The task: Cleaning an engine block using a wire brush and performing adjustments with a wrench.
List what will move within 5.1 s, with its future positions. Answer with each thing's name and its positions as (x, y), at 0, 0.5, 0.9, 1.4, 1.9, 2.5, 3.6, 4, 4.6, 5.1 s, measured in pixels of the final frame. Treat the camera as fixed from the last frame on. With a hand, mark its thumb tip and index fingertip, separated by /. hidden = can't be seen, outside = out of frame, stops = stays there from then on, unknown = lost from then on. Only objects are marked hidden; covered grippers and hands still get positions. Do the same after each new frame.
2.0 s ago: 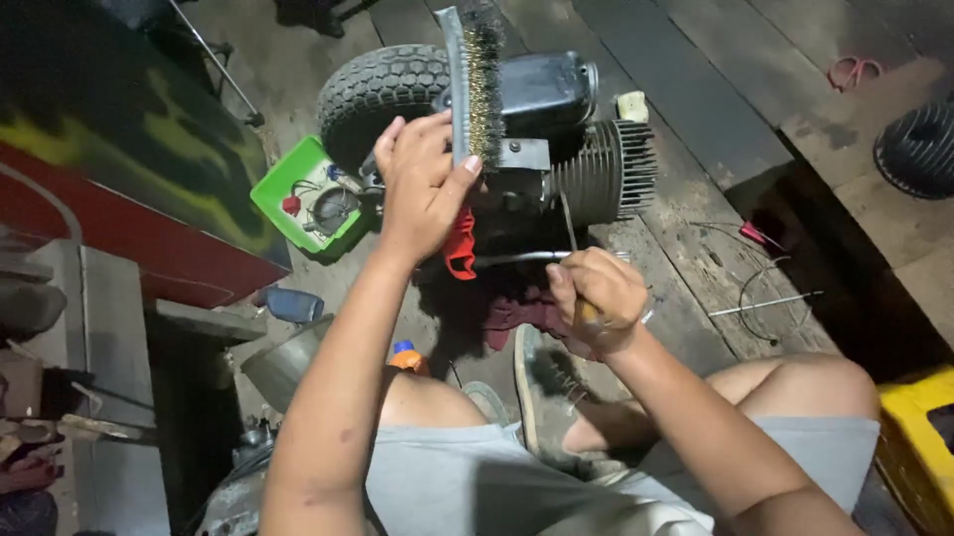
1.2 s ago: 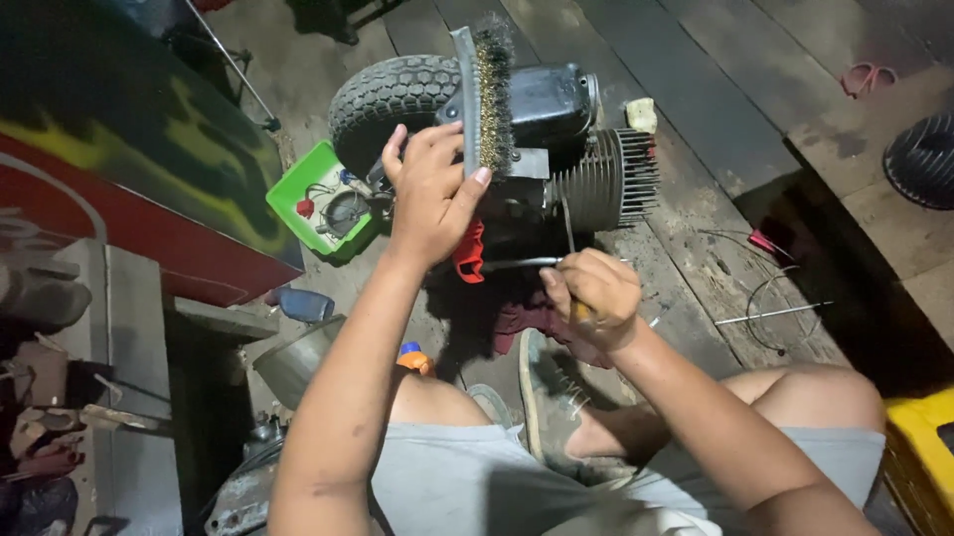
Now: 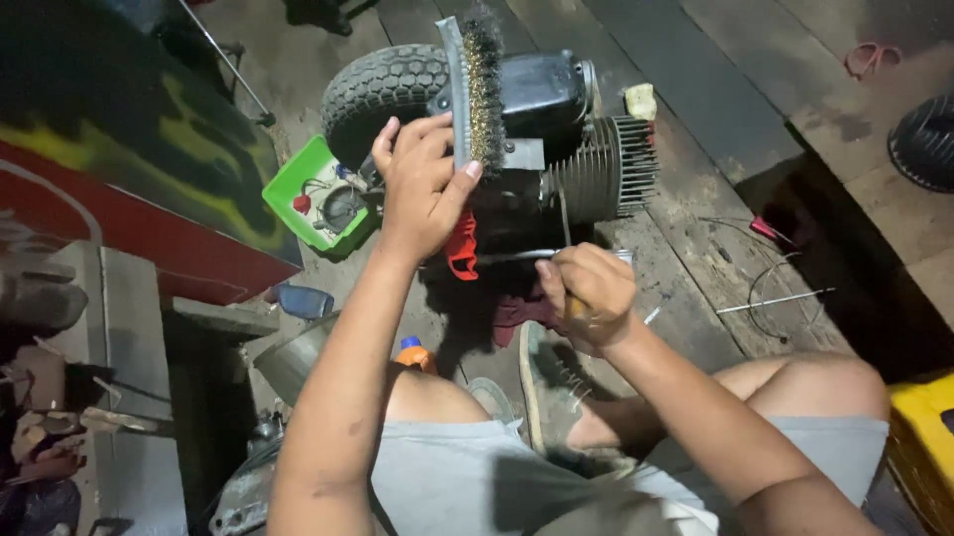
right hand: (540, 254)/(555, 283) (539, 252)/(556, 281) (561, 261)/(575, 285) (564, 264)/(572, 284) (557, 255)/(568, 279) (549, 268)/(562, 290) (533, 267)/(551, 291) (534, 260)/(550, 286) (540, 247)/(550, 276) (539, 285)/(555, 307)

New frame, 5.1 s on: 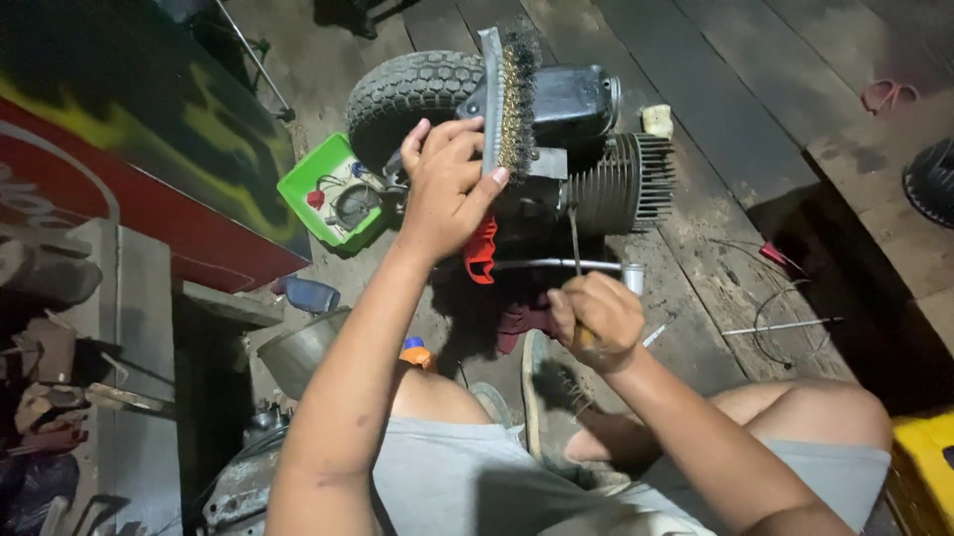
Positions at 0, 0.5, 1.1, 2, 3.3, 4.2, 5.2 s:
wire brush with red handle: (501, 146) (502, 145) (492, 132) (644, 183) (623, 232) (624, 220) (600, 278)
screwdriver with yellowish handle: (578, 272) (582, 262) (709, 262) hidden (653, 256) stops
scooter engine block with wheel: (528, 165) (529, 165) (481, 168) (481, 168) (490, 160) stops
left hand: (512, 170)/(495, 192) (512, 171)/(493, 194) (502, 163)/(507, 182) (638, 200)/(608, 206) (540, 149)/(537, 102) (536, 150)/(535, 101) (533, 155)/(532, 102)
right hand: (552, 287)/(565, 311) (557, 266)/(567, 294) (645, 278)/(671, 289) (613, 261)/(613, 228) (605, 270)/(595, 282) (606, 259)/(598, 275) (592, 324)/(599, 323)

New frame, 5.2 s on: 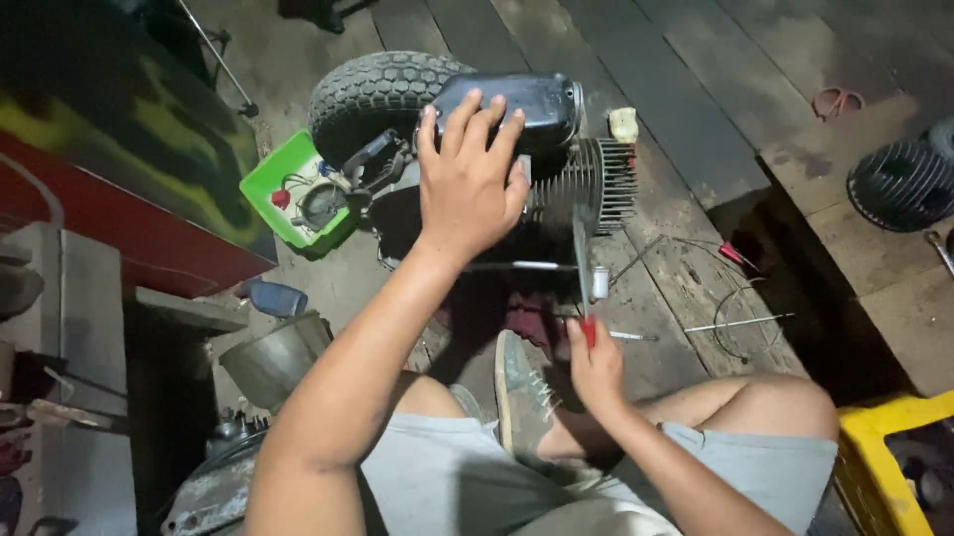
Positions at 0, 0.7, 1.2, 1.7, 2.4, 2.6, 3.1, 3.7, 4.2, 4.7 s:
wire brush with red handle: (581, 283) (631, 256) (540, 193) (701, 194) (617, 186) (614, 208) (617, 239) (610, 289) (606, 284) (609, 194)
left hand: (517, 164)/(516, 111) (514, 112)/(496, 115) (501, 103)/(507, 109) (503, 135)/(508, 105) (521, 153)/(513, 87) (517, 150)/(509, 83) (516, 151)/(510, 83) (515, 146)/(508, 73) (515, 150)/(506, 86) (514, 141)/(508, 78)
right hand: (574, 328)/(580, 327) (645, 300)/(654, 275) (577, 218)/(563, 183) (710, 229)/(705, 227) (624, 243)/(638, 193) (617, 269)/(638, 217) (616, 293)/(641, 248) (617, 340)/(632, 294) (618, 331)/(633, 285) (607, 229)/(629, 191)

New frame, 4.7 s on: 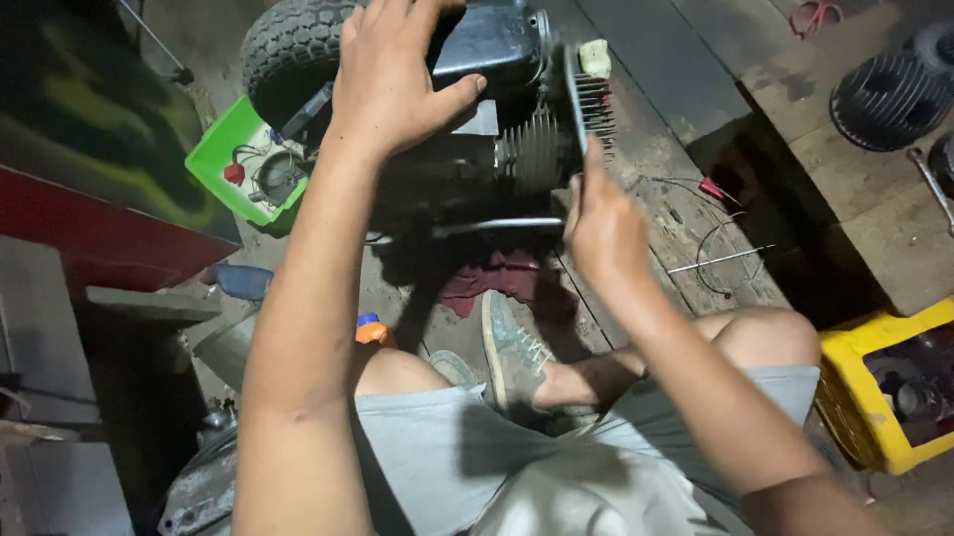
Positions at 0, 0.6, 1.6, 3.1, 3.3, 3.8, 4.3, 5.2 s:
wire brush with red handle: (581, 137) (589, 158) (606, 111) (601, 104) (597, 108) (601, 105) (591, 84) (598, 156)
scooter engine block with wheel: (438, 122) (443, 121) (444, 125) (442, 114) (446, 113) (447, 114) (451, 121) (461, 120)
left hand: (470, 82)/(455, 3) (480, 82)/(464, 3) (491, 77)/(463, 7) (617, 149)/(593, 61) (613, 149)/(593, 73) (634, 140)/(596, 83) (633, 130)/(609, 41) (555, 28)/outside
right hand: (582, 177)/(603, 133) (609, 209)/(612, 166) (620, 88)/(665, 65) (599, 111)/(641, 78) (614, 110)/(648, 92) (631, 90)/(653, 76) (602, 77)/(632, 47) (651, 172)/(624, 115)

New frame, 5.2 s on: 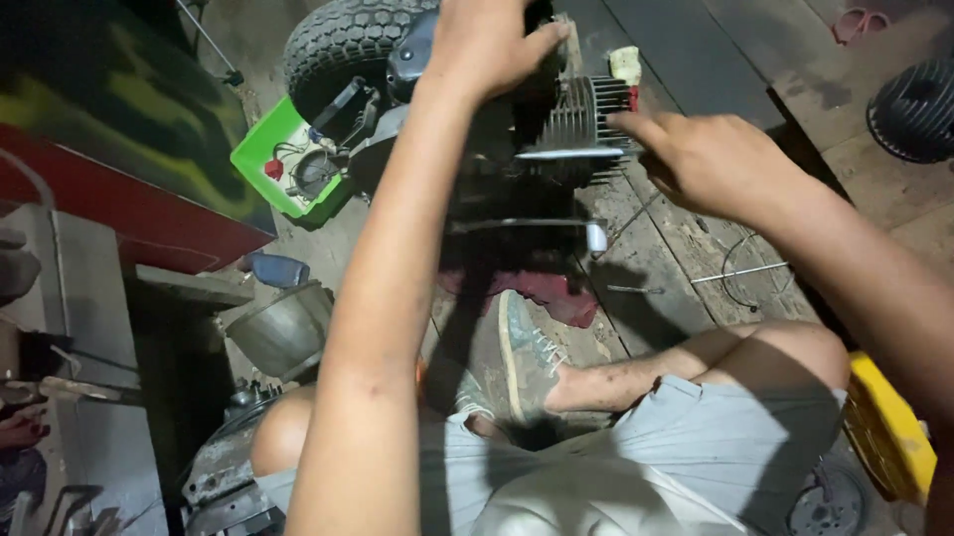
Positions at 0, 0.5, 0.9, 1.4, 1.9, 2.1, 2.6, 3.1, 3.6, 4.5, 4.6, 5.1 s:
wire brush with red handle: (599, 152) (602, 153) (577, 150) (589, 113) (595, 102) (597, 98) (575, 112) (566, 131) (571, 131) (568, 142) (570, 113) (564, 164)
scooter engine block with wheel: (470, 119) (460, 118) (456, 118) (448, 111) (444, 119) stops
left hand: (556, 27)/outside (576, 48)/(570, 23) (582, 39)/(543, 40) (597, 30)/(552, 10) (518, 248)/(535, 197) (507, 237)/(524, 185) (523, 181)/(529, 126) (498, 145)/(525, 131) (513, 152)/(544, 126) (507, 150)/(524, 146) stops
right hand: (652, 167)/(625, 111) (606, 193)/(616, 134) (570, 215)/(584, 157) (577, 182)/(604, 122) (583, 165)/(603, 101) (582, 172)/(599, 113) (574, 170)/(583, 109) (566, 205)/(574, 142) (569, 202)/(580, 134) (561, 202)/(574, 149) (558, 184)/(576, 121) (558, 225)/(571, 176)

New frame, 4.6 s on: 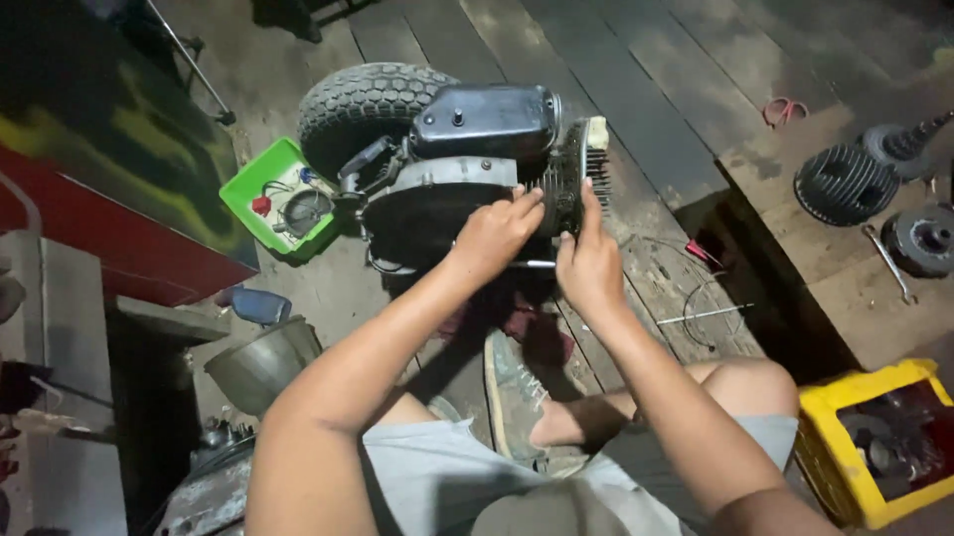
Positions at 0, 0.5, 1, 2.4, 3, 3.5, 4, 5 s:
wire brush with red handle: (581, 179) (573, 223) (575, 230) (576, 254) (584, 221) (576, 239) (566, 250) (571, 229)
left hand: (524, 203)/(538, 204) (525, 207)/(536, 209) (524, 207)/(537, 207) (525, 209)/(540, 211) (528, 212)/(539, 214) (525, 208)/(539, 208) (533, 221)/(527, 202) (532, 220)/(529, 195)
right hand: (567, 240)/(587, 187) (565, 277)/(580, 234) (556, 286)/(579, 248) (562, 296)/(579, 264) (569, 258)/(589, 220) (567, 276)/(583, 245) (571, 298)/(573, 259) (562, 276)/(574, 245)

